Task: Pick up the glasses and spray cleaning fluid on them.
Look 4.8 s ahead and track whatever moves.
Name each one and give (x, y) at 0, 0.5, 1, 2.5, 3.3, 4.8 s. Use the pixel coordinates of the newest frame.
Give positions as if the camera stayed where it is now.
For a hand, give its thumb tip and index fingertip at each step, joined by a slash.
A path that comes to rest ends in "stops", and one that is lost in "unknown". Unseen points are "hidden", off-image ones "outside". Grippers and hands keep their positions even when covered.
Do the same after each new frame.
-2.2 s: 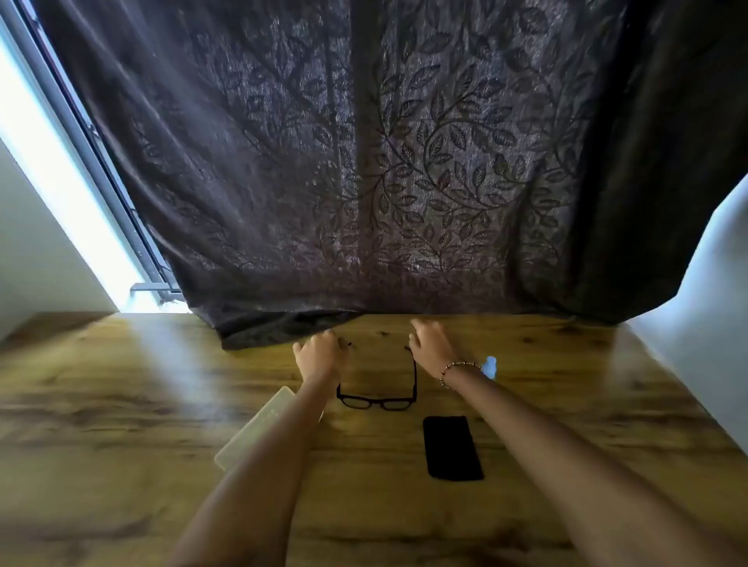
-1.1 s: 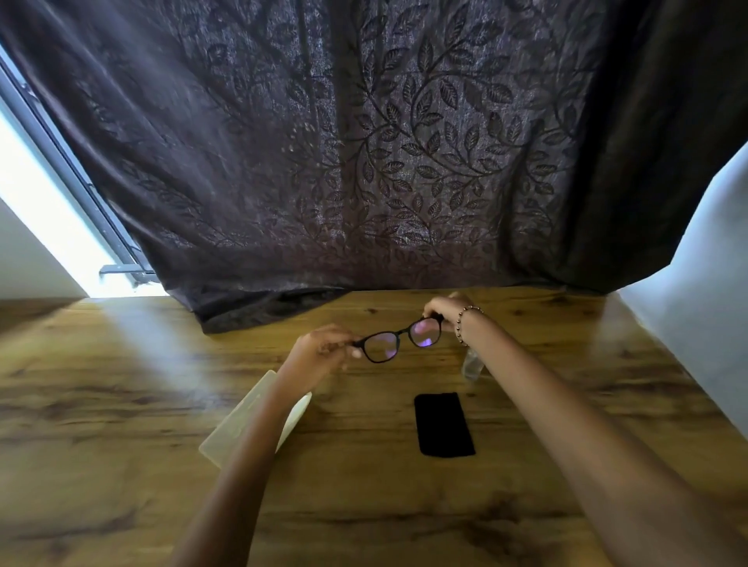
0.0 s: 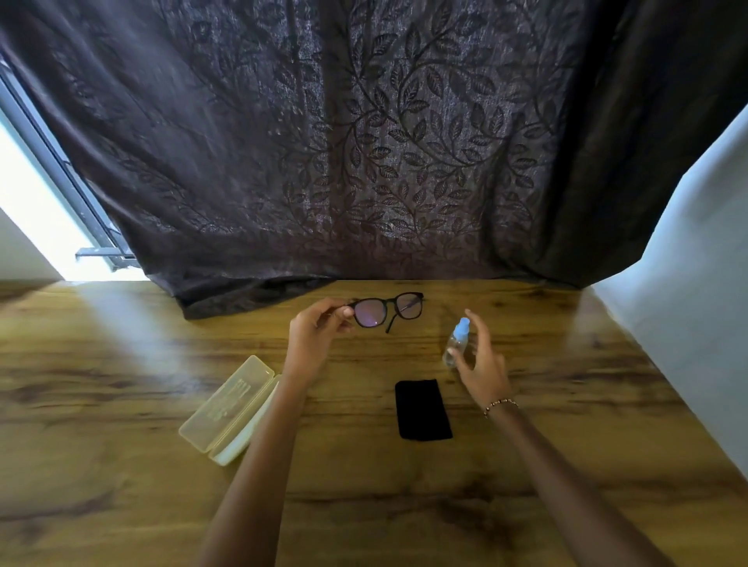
small spray bottle with blue top: (457, 343) (443, 324) (409, 320) (398, 323) (439, 313) (440, 310)
right hand: (447, 350)/(465, 310) (444, 321)/(442, 288) (388, 327)/(396, 289) (396, 332)/(386, 286) (432, 325)/(428, 280) (436, 315)/(433, 271)

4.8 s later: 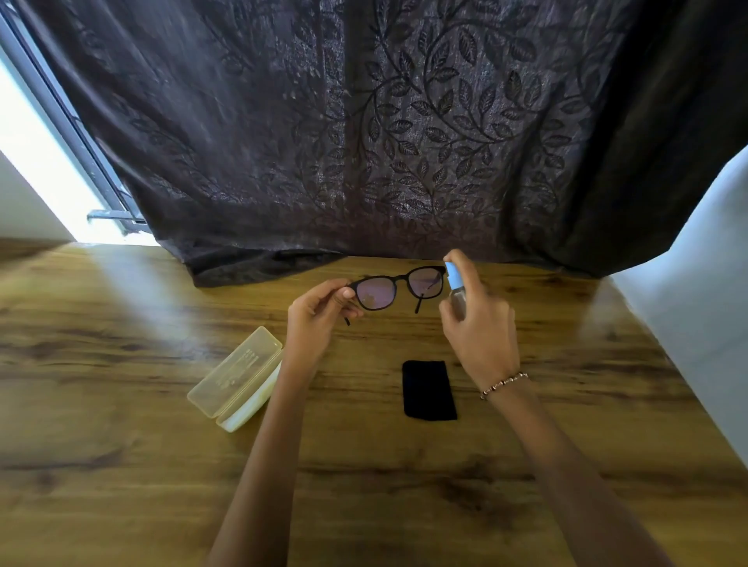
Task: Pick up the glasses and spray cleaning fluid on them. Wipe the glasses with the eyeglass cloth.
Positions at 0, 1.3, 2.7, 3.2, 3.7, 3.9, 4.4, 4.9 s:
black-framed eyeglasses: (401, 279) (397, 286) (408, 279) (408, 277) (402, 269) (400, 269) (395, 264) (386, 264)
small spray bottle with blue top: (457, 290) (487, 332) stops
black eyeglass cloth: (428, 390) (428, 390) (384, 302) (385, 297) (390, 278) (371, 292) (384, 277) (378, 290)
left hand: (348, 289)/(357, 286) (348, 297)/(354, 291) (358, 291)/(370, 286) (356, 282)/(367, 285) (352, 275)/(362, 279) (348, 276)/(360, 277) (345, 272)/(354, 275) (336, 268)/(347, 271)
right hand: (451, 296)/(451, 250) (470, 337)/(509, 313) (382, 312)/(383, 290) (389, 326)/(377, 290) (395, 308)/(391, 270) (380, 319)/(370, 283) (389, 298)/(382, 267) (383, 307)/(378, 281)

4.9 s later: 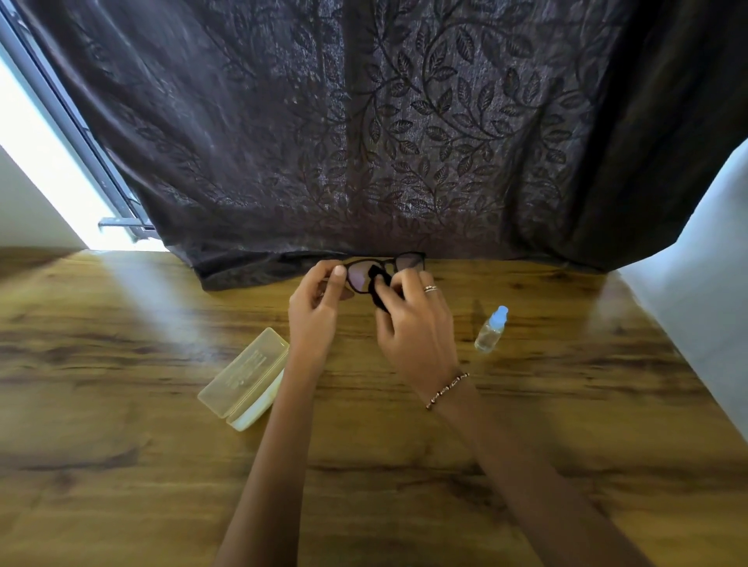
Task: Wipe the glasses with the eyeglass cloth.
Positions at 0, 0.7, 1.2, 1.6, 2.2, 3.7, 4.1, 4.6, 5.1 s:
black-framed eyeglasses: (389, 262) (384, 264) (406, 264) (382, 268) (387, 275) (378, 279) (363, 273) (369, 282) (363, 280)
black eyeglass cloth: (381, 288) (373, 291) (376, 276) (445, 301) (436, 310) (412, 284) (407, 285) (381, 310) (382, 307)
left hand: (340, 268)/(351, 270) (337, 270)/(348, 273) (355, 273)/(365, 276) (331, 271)/(343, 276) (340, 266)/(352, 262) (358, 274)/(373, 277) (340, 262)/(355, 268) (345, 275)/(363, 283) (341, 271)/(358, 282)
right hand: (387, 304)/(381, 279) (377, 308)/(377, 279) (382, 302)/(378, 264) (455, 290)/(443, 293) (431, 282)/(429, 283) (403, 300)/(410, 264) (405, 296)/(407, 267) (381, 320)/(379, 288) (386, 310)/(382, 281)

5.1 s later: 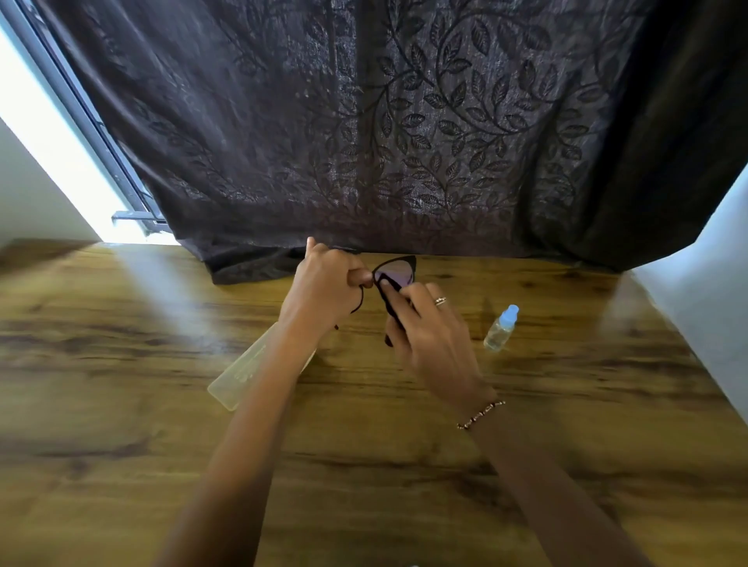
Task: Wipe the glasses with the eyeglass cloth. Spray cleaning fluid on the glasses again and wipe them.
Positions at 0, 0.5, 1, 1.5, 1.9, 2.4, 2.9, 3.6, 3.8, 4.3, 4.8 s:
black-framed eyeglasses: (373, 277) (367, 278) (374, 278) (361, 275) (359, 273) (357, 282) (367, 289) (403, 304) (406, 301) (403, 299) (395, 304)
black eyeglass cloth: (392, 304) (406, 298) (387, 298) (398, 289) (398, 294) (446, 312) (441, 367) (447, 365) stops
left hand: (350, 268)/(368, 279) (348, 265)/(362, 278) (354, 267)/(366, 277) (338, 261)/(353, 274) (335, 263)/(354, 273) (342, 271)/(355, 280) (353, 280)/(358, 281) (358, 269)/(364, 265) (366, 285)/(370, 276) (366, 289)/(367, 281) (357, 288)/(356, 284)
right hand: (395, 308)/(391, 278) (403, 306)/(405, 275) (390, 320)/(387, 273) (400, 306)/(401, 263) (400, 309)/(401, 268) (440, 300)/(434, 286) (445, 340)/(453, 323) (405, 249)/(394, 249) (387, 247)/(379, 249) (378, 254)/(371, 257) (390, 259)/(385, 252)

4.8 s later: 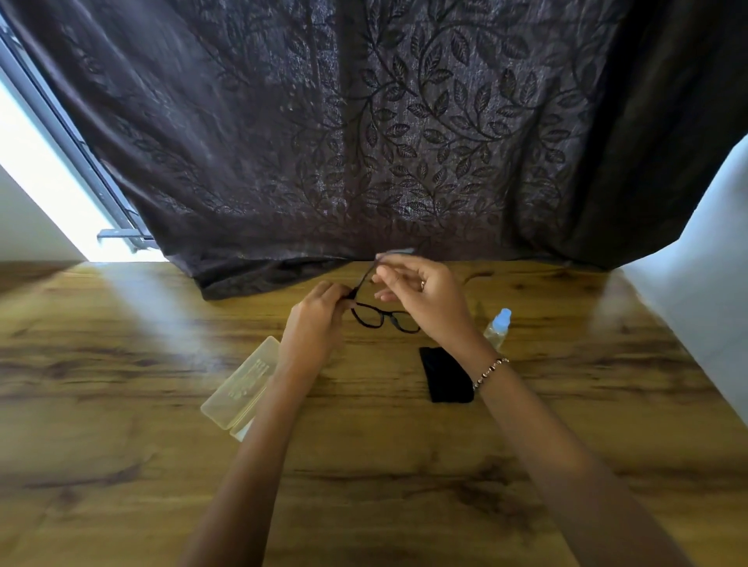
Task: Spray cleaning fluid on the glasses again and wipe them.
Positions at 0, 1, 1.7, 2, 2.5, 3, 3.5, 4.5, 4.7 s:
black-framed eyeglasses: (388, 313) (383, 284) (388, 277) (390, 276) (391, 278) (390, 278) stops
small spray bottle with blue top: (497, 330) (496, 330) (392, 300) (397, 298) (392, 300) (398, 301) (439, 294) (434, 293) (430, 296)
left hand: (349, 299)/(348, 295) (335, 281)/(333, 287) (328, 286)/(337, 281) (329, 286)/(341, 280) (330, 288)/(341, 282) (330, 287)/(341, 282) (324, 287)/(332, 283) stops
right hand: (381, 269)/(375, 262) (492, 316)/(512, 294) (381, 311)/(375, 267) (391, 306)/(379, 262) (384, 310)/(377, 261) (393, 310)/(386, 264) (435, 307)/(427, 261) (435, 302)/(426, 258) (429, 307)/(419, 264)

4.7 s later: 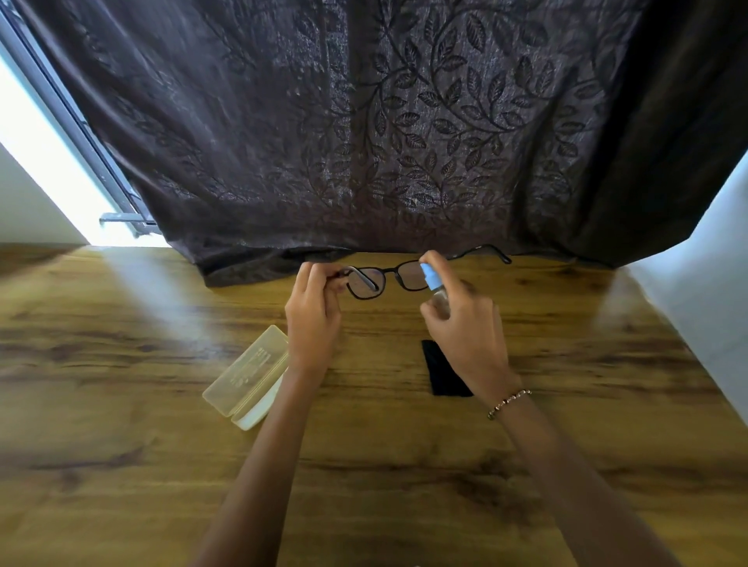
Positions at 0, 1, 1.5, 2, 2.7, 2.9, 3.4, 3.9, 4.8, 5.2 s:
black-framed eyeglasses: (390, 271) (391, 273) (389, 278) (388, 281) (389, 283) (392, 283) (408, 294) (407, 293) (413, 286) (412, 284)
small spray bottle with blue top: (437, 289) (437, 296) (499, 316) (498, 328) stops
black eyeglass cloth: (443, 372) (443, 372) (443, 372) (443, 372) (456, 366) (452, 366) (408, 318) (405, 312) (399, 304) (399, 296)
left hand: (327, 279)/(339, 274) (332, 280)/(338, 276) (333, 283)/(339, 281) (332, 285)/(338, 283) (333, 289)/(341, 285) (337, 289)/(344, 285) (354, 299)/(359, 297) (353, 290)/(358, 292) (342, 290)/(358, 284) (342, 284)/(359, 277)
right hand: (434, 300)/(426, 256) (430, 306)/(427, 263) (487, 314)/(499, 298) (479, 343)/(502, 319) (459, 362)/(470, 352) (443, 349)/(464, 334) (392, 309)/(395, 291) (394, 319)/(397, 296) (390, 314)/(380, 294) (388, 310)/(378, 286)

